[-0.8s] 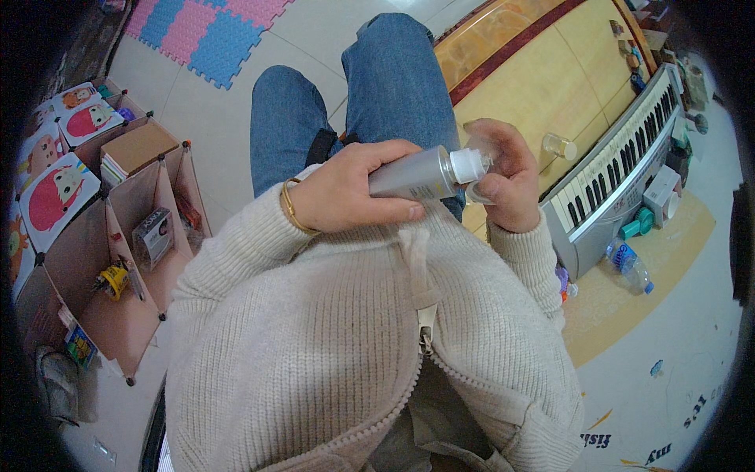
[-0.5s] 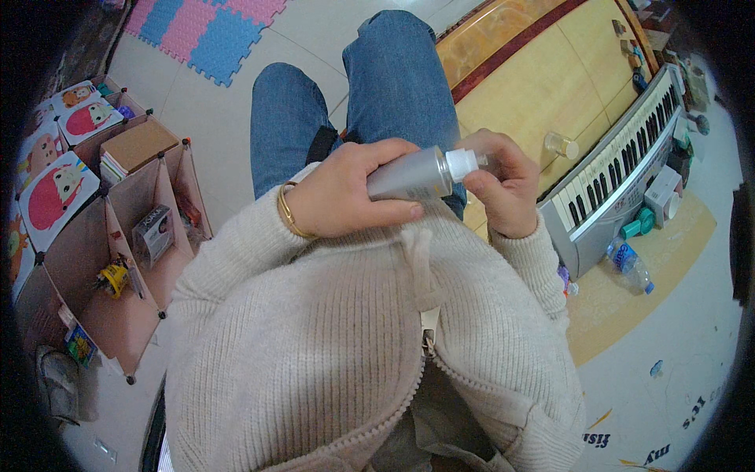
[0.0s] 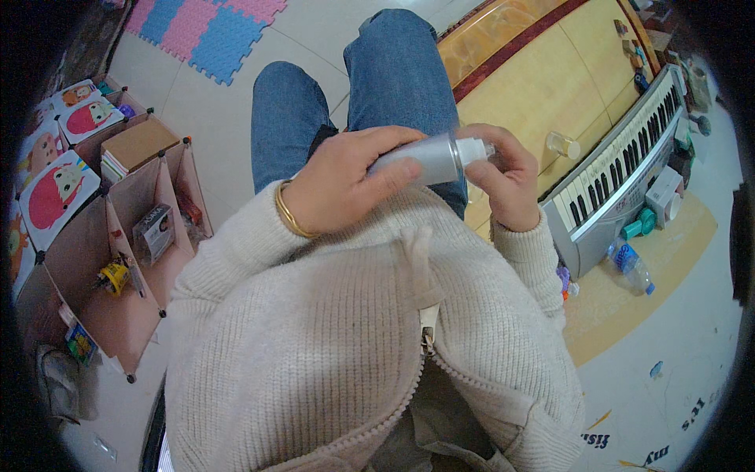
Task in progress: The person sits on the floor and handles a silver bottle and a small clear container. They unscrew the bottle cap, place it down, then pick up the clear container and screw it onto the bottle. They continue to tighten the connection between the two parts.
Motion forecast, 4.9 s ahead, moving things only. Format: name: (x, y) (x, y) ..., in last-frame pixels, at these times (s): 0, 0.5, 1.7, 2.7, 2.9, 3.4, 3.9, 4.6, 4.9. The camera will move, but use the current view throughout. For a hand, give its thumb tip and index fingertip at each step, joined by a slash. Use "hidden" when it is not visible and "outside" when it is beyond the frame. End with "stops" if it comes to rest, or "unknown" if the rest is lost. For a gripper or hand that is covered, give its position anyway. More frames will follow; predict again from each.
silver pump bottle: (425, 160) (428, 152) (410, 144) (419, 160) (411, 200) (428, 173) (420, 146) (426, 162) (422, 126)
small white pump head: (490, 150) (505, 158) (497, 141) hidden hidden hidden hidden hidden hidden
left hand: (411, 187)/(418, 137) (395, 120)/(412, 117) (388, 133)/(399, 144) (418, 184)/(418, 145) (404, 233)/(411, 218) (407, 195)/(430, 151) (403, 167)/(413, 132) (417, 188)/(425, 147) (415, 149)/(419, 113)
right hand: (462, 165)/(465, 127) (468, 173)/(475, 138) (483, 147)/(484, 117) (467, 141)/(468, 146) (448, 194)/(462, 189) (479, 141)/(474, 157) (446, 112)/(447, 133) (457, 143)/(468, 156) (471, 97)/(459, 122)

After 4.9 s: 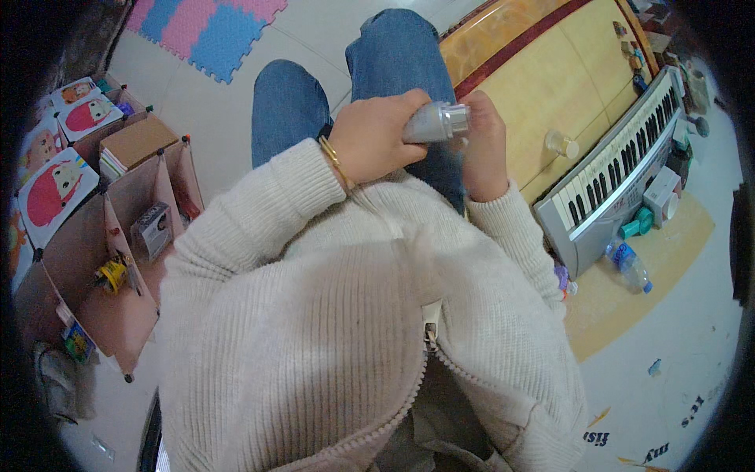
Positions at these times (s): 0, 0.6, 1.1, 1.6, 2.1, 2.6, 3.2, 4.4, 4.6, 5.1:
silver pump bottle: (425, 124) (397, 126) (403, 136) (428, 176) (401, 120) (403, 129) (409, 147) (436, 128) (488, 105) (495, 118)
small white pump head: hidden (463, 123) (478, 116) (457, 89) (470, 104) (467, 106) (465, 142) (480, 133) (516, 118) (501, 118)
left hand: (418, 146)/(422, 111) (411, 155)/(410, 115) (409, 161)/(411, 124) (405, 180)/(425, 146) (415, 153)/(407, 114) (411, 155)/(408, 120) (408, 176)/(411, 136) (435, 154)/(446, 118) (484, 128)/(497, 91) (492, 133)/(502, 109)
right hand: (473, 95)/(461, 120) (460, 131)/(456, 98) (476, 120)/(484, 87) (469, 89)/(457, 67) (480, 108)/(469, 81) (468, 124)/(478, 95) (464, 152)/(464, 118) (486, 130)/(474, 128) (528, 116)/(519, 102) (544, 133)/(535, 127)

